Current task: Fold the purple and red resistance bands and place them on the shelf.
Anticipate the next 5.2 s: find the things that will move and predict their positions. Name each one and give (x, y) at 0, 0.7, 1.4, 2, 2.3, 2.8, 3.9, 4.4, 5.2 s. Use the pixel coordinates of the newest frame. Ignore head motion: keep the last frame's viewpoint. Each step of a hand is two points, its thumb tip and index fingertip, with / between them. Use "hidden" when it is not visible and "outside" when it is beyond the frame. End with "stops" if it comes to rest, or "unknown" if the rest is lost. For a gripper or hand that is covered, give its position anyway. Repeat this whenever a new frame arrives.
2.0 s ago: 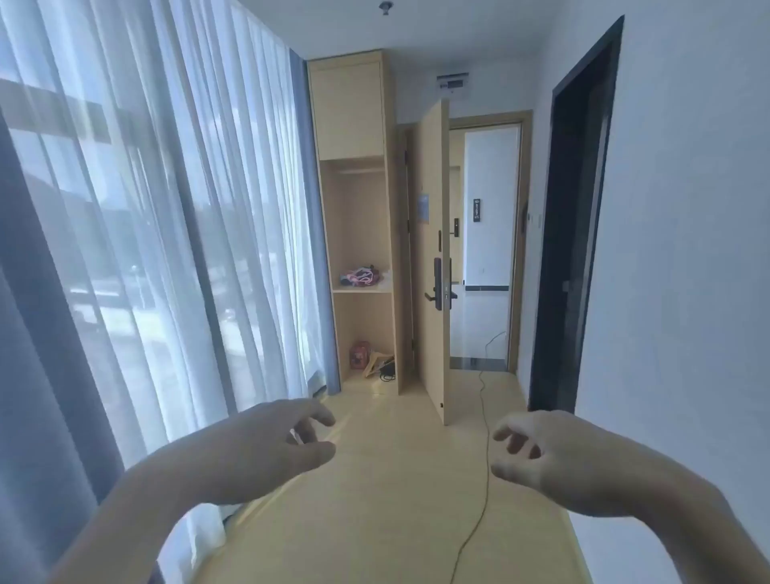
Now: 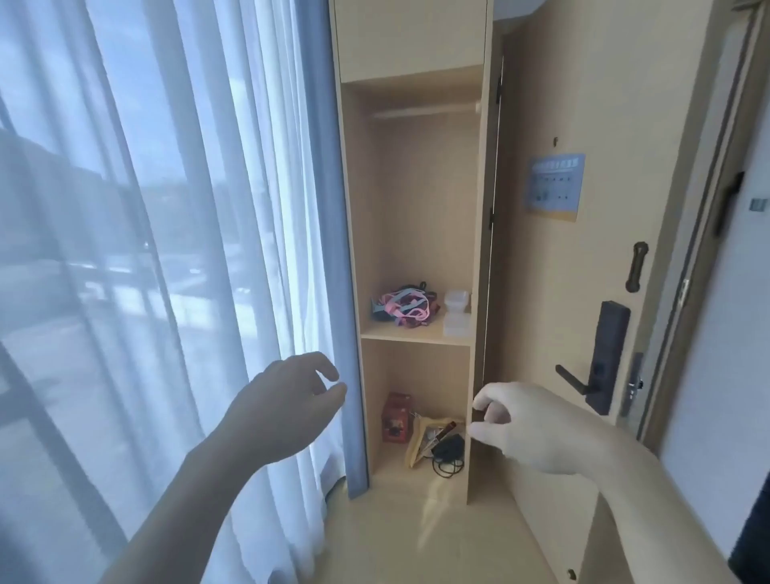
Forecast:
purple striped resistance band: hidden hidden (424, 314) (424, 314) (424, 314) (409, 303) (415, 243) (419, 240) (416, 235)
tangle of pink and light blue rubber bands: (405, 306) (405, 306) (405, 306) (405, 306) (405, 306) (402, 288) (406, 245) stops
left hand: (340, 381)/(341, 380) (347, 282)/(348, 285) (379, 284)/(382, 285) (403, 305)/(405, 306) (408, 316)/(410, 311) (403, 303)/(406, 303) (410, 234)/(417, 230) (413, 219)/(421, 215) (415, 206)/(423, 204)
right hand: (464, 415)/(468, 406) (407, 285)/(406, 286) (425, 285)/(425, 287) (431, 289)/(431, 292) (421, 305)/(423, 307) (416, 300)/(419, 304) (418, 266)/(419, 262) (420, 255)/(419, 256) (410, 248)/(411, 248)

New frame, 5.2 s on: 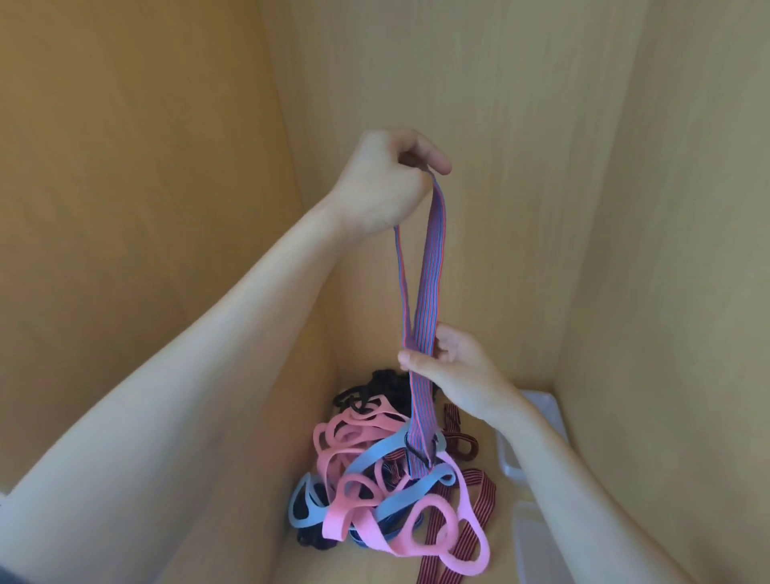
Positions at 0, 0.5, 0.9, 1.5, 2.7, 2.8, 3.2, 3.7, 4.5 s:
purple striped resistance band: (423, 323) (457, 338) (453, 398) (418, 404) (376, 480) (370, 499) (353, 553) stops
left hand: (409, 183)/(444, 173) (338, 304)/(360, 287) (374, 401)/(383, 372) (389, 390)/(405, 390) (392, 507)/(389, 501) (376, 532)/(378, 528) outside/(347, 582) (328, 568)/(336, 563) (327, 571)/(342, 533)
right hand: (396, 353)/(401, 350) (440, 349)/(446, 352) (440, 389)/(439, 355) (431, 427)/(426, 417) (396, 441)/(402, 453) (399, 473)/(404, 483) (389, 547)/(406, 548) (390, 579)/outside (392, 574)/(412, 579)

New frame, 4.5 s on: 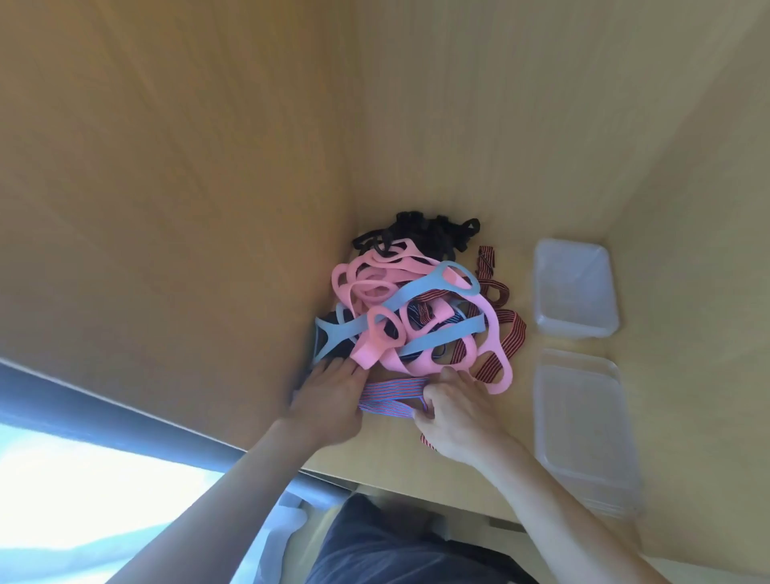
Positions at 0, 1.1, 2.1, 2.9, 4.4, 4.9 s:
red striped resistance band: (496, 355) (499, 270) (545, 127) (563, 70) (415, 198) (436, 294)
left hand: (350, 399)/(363, 370) (404, 336)/(425, 326) (516, 281)/(510, 264) (486, 207)/(495, 225) unknown
right hand: (412, 407)/(431, 412) (506, 223)/(502, 240) outside outside (445, 279)/(427, 289) (479, 337)/(463, 327)

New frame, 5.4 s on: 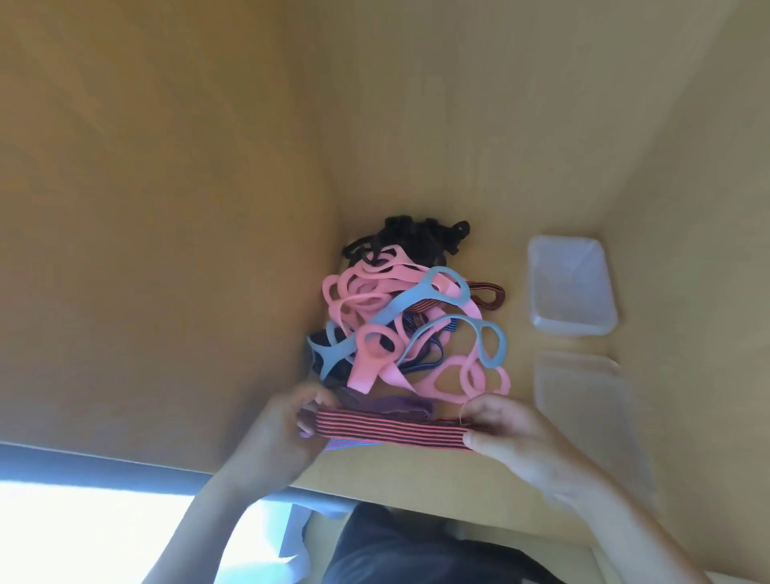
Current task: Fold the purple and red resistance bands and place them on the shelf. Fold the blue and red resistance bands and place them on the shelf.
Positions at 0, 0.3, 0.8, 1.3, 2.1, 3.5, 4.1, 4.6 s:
purple striped resistance band: (379, 408) (379, 408) (355, 421) (398, 438) (451, 429) stops
red striped resistance band: (391, 430) (369, 448) (361, 456) (400, 464) (447, 461) stops
dark blue striped resistance band: (423, 348) (423, 348) (423, 348) (423, 348) (423, 348) (414, 335) (431, 287) (442, 236)
tangle of pink and light blue rubber bands: (397, 323) (397, 323) (397, 323) (397, 323) (397, 323) (391, 302) (397, 306) (400, 308)
left hand: (327, 433)/(335, 425) (285, 453)/(314, 427) (324, 467)/(345, 379) (370, 462)/(378, 422) (425, 472)/(428, 394) (390, 359)/(399, 311) (353, 298)/(368, 280) (355, 315)/(366, 280)
right hand: (465, 441)/(458, 428) (426, 462)/(419, 442) (395, 483)/(389, 418) (420, 460)/(411, 419) (458, 467)/(463, 397) (441, 323)/(433, 322) (470, 242)/(463, 242) (490, 198)/(488, 197)

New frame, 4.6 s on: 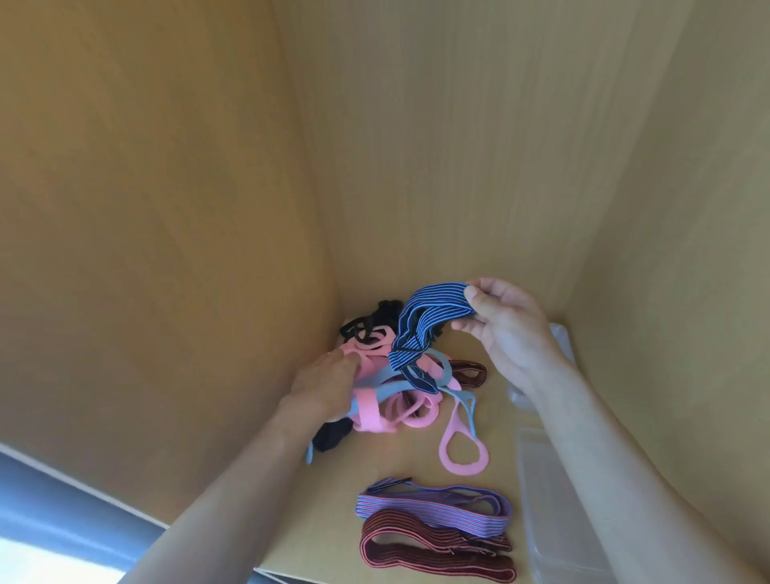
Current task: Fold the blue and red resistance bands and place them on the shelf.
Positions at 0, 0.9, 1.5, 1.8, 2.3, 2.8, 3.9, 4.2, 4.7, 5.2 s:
dark blue striped resistance band: (423, 323) (434, 302) (434, 322) (433, 345) (440, 389) (426, 457) (459, 533) (433, 512) stops
red striped resistance band: (466, 373) (466, 373) (466, 373) (466, 373) (466, 373) (466, 373) (466, 373) (466, 373) (466, 373) (451, 366)
tangle of pink and light blue rubber bands: (387, 388) (394, 414) (394, 414) (394, 414) (394, 414) (394, 414) (394, 414) (394, 414) (394, 414) (391, 399)
left hand: (345, 395)/(356, 360) (418, 320)/(424, 325) (414, 322)/(432, 341) (433, 343)/(448, 358) (435, 407)/(457, 383) (425, 470)/(409, 446) outside/(440, 493) outside/(436, 486) (428, 485)/(423, 452) (402, 439)/(412, 421)
right hand: (464, 292)/(462, 290) (494, 259)/(489, 261) (445, 301)/(441, 322) (433, 312)/(434, 328) (454, 350)/(456, 314) (503, 441)/(498, 438) (496, 512)/(512, 520) (492, 466)/(499, 470) (465, 392)/(451, 365) (455, 362)/(457, 360)

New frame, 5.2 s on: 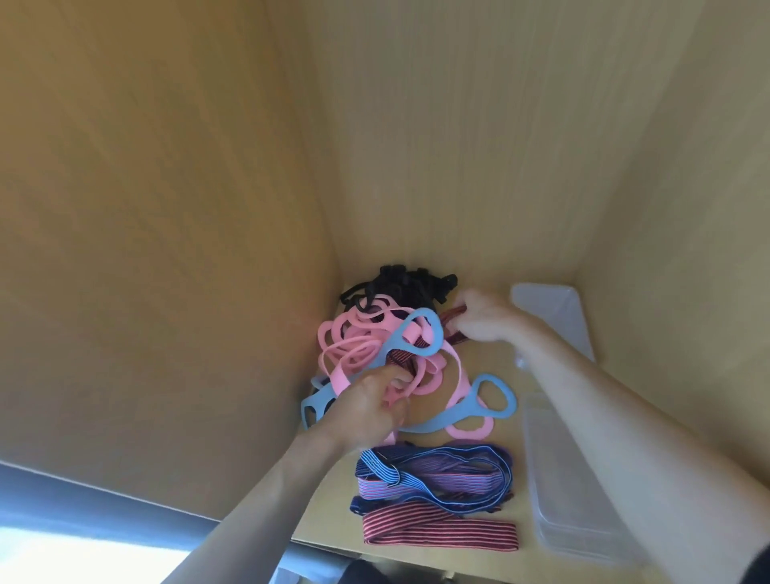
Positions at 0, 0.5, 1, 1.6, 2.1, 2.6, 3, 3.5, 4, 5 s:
red striped resistance band: (448, 328) (430, 274) (444, 199) (463, 188) (469, 238) (461, 259) (466, 297) (485, 309) (518, 295) (448, 443)
left hand: (401, 402)/(412, 384) (397, 355)/(407, 340) (406, 288)/(402, 258) (413, 248)/(432, 256) (449, 256)/(477, 291) (452, 312)/(447, 303) (442, 355)/(454, 346) (456, 386)/(463, 345) (476, 368)/(462, 336) (398, 450)/(402, 434)
right hand: (455, 325)/(457, 323) (431, 248)/(431, 249) (453, 169)/(447, 164) (465, 182)/(469, 210) (475, 166)/(472, 178) (478, 215)/(476, 220) (492, 262)/(484, 268) (507, 269)/(490, 271) (517, 262)/(513, 261) (486, 418)/(524, 397)

